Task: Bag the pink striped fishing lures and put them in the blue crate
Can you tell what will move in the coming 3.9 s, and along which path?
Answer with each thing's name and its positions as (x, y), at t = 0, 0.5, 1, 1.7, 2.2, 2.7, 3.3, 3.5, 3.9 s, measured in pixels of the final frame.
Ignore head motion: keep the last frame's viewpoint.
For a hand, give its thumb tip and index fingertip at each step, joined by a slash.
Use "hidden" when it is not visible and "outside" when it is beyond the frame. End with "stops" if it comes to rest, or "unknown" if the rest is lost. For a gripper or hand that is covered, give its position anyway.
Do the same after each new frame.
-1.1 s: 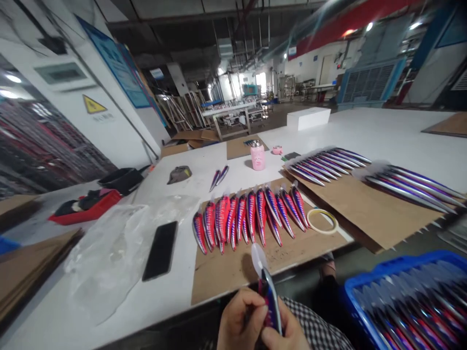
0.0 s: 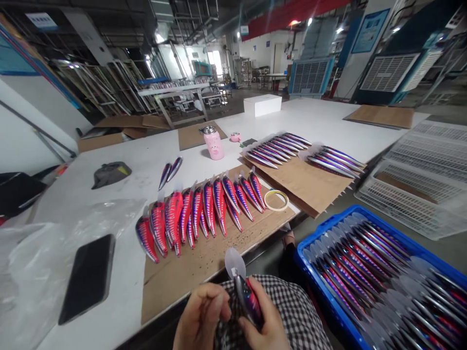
pink striped fishing lure: (246, 297) (242, 299) (245, 307) (249, 303) stops
left hand: (221, 296)/(224, 299) (228, 282)/(228, 288) (231, 290)/(236, 292) (228, 290)/(229, 280) (232, 293)/(234, 296) (233, 291)/(237, 289) (222, 290)/(229, 286) (230, 290)/(231, 286) (232, 287)/(230, 284)
right hand: (247, 323)/(248, 284) (251, 318)/(244, 288) (245, 335)/(243, 290) (251, 325)/(247, 285) (247, 331)/(247, 292) (246, 328)/(248, 290) (248, 324)/(247, 287) stops

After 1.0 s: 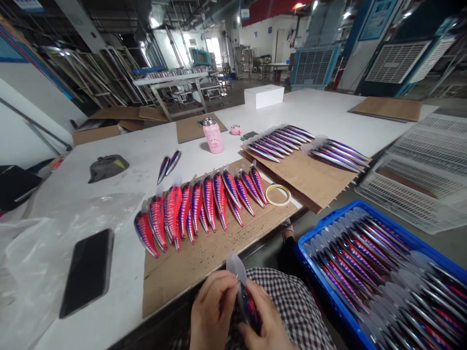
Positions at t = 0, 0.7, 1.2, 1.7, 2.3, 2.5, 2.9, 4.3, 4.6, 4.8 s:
left hand: (233, 286)/(237, 288) (229, 286)/(230, 275) (233, 288)/(235, 291) (234, 287)/(238, 285) (223, 286)/(230, 281) (231, 285)/(232, 281) (233, 282)/(231, 279) (233, 285)/(234, 286) (233, 283)/(232, 292) (231, 283)/(230, 295)
right hand: (246, 327)/(243, 284) (253, 320)/(248, 280) (248, 324)/(248, 287) (247, 321)/(249, 285) (249, 317)/(248, 282) (249, 317)/(248, 282) (250, 319)/(247, 284) stops

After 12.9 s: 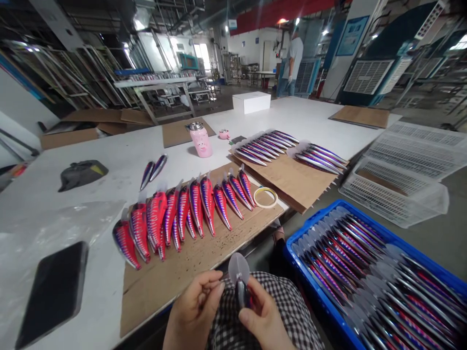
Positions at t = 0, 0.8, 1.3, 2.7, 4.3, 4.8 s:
right hand: (244, 317)/(238, 276) (231, 322)/(235, 284) (231, 318)/(235, 283) (236, 320)/(236, 285) unknown

